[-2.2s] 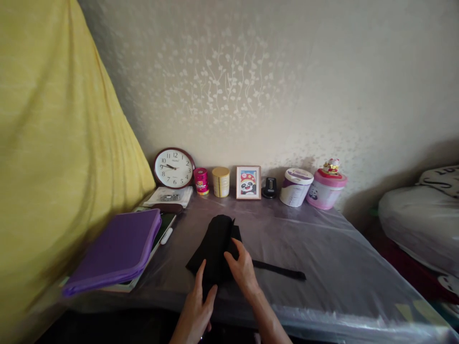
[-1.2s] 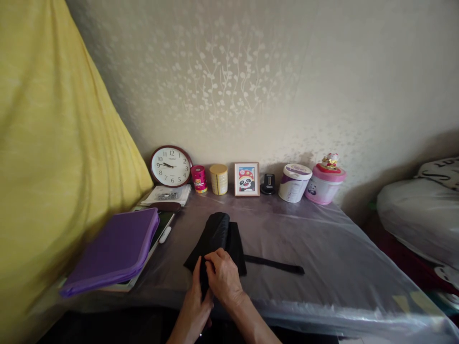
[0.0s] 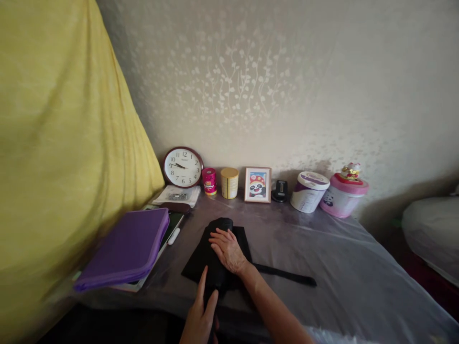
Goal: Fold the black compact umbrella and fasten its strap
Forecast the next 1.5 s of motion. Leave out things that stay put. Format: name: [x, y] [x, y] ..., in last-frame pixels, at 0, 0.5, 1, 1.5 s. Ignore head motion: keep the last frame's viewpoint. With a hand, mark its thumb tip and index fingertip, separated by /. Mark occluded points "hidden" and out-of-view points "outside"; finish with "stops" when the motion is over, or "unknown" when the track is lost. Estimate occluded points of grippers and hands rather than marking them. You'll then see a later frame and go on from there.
right hand: [215, 245]/[209, 241] [235, 225]/[232, 219] [248, 250]/[245, 245] [230, 269]/[229, 255]

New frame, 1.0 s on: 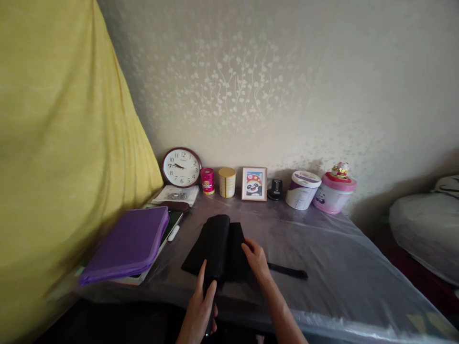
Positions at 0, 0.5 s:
right hand: [245, 244]/[242, 239] [228, 261]/[227, 248]

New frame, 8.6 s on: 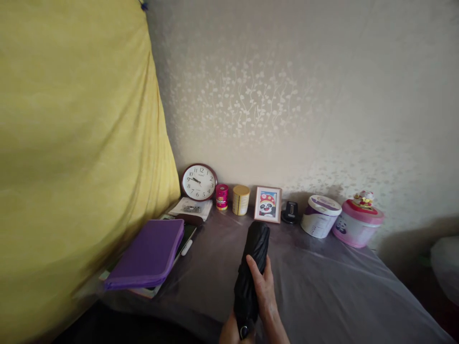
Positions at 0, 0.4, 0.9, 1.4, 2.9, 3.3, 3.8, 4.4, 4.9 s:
black compact umbrella: [251, 276] [251, 278] [251, 280] [248, 283] [247, 283] [240, 282] stops
right hand: [250, 257]/[256, 250] [256, 256]/[250, 255] [253, 258]/[251, 256] [247, 261]/[252, 258] [247, 261]/[247, 260] [240, 266]/[256, 253] [240, 272]/[237, 268] [245, 284]/[244, 283] [242, 277]/[240, 279]

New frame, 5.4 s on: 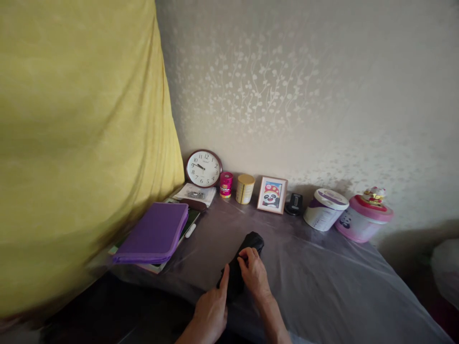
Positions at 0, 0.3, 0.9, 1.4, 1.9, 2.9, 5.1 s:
left hand: [219, 307]/[226, 268] [221, 309]/[223, 269] [221, 310]/[225, 273] [220, 309]/[229, 275] [220, 305]/[227, 273] [209, 287]/[207, 260] unknown
right hand: [243, 257]/[240, 258] [244, 256]/[241, 258] [244, 256]/[241, 253] [238, 256]/[237, 257] [274, 271]/[273, 269] [284, 279]/[279, 275] unknown

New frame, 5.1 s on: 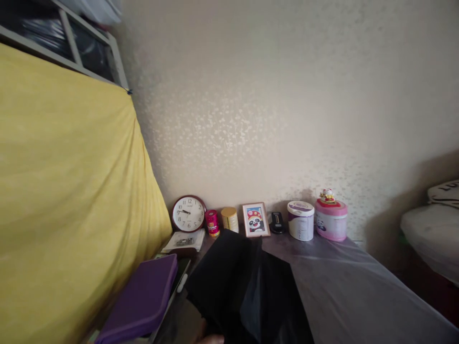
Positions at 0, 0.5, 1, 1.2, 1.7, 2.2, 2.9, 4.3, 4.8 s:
black compact umbrella: hidden [225, 286] [234, 293] [237, 293] [249, 297] [248, 301] [249, 304] [252, 307] [250, 308]

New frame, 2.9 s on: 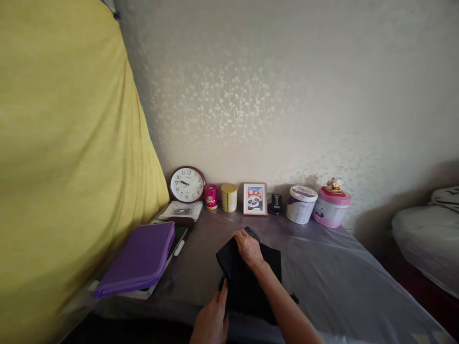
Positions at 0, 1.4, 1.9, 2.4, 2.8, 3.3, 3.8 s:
left hand: [221, 315]/[226, 281] [223, 316]/[229, 278] [229, 316]/[224, 276] [236, 304]/[222, 278] [241, 304]/[225, 281] [246, 307]/[232, 280] [243, 310]/[230, 283]
right hand: [237, 236]/[234, 237] [243, 237]/[240, 241] [238, 241]/[236, 244] [285, 263]/[284, 260] [277, 285]/[281, 275] [245, 267]/[245, 255] [233, 273]/[231, 263]

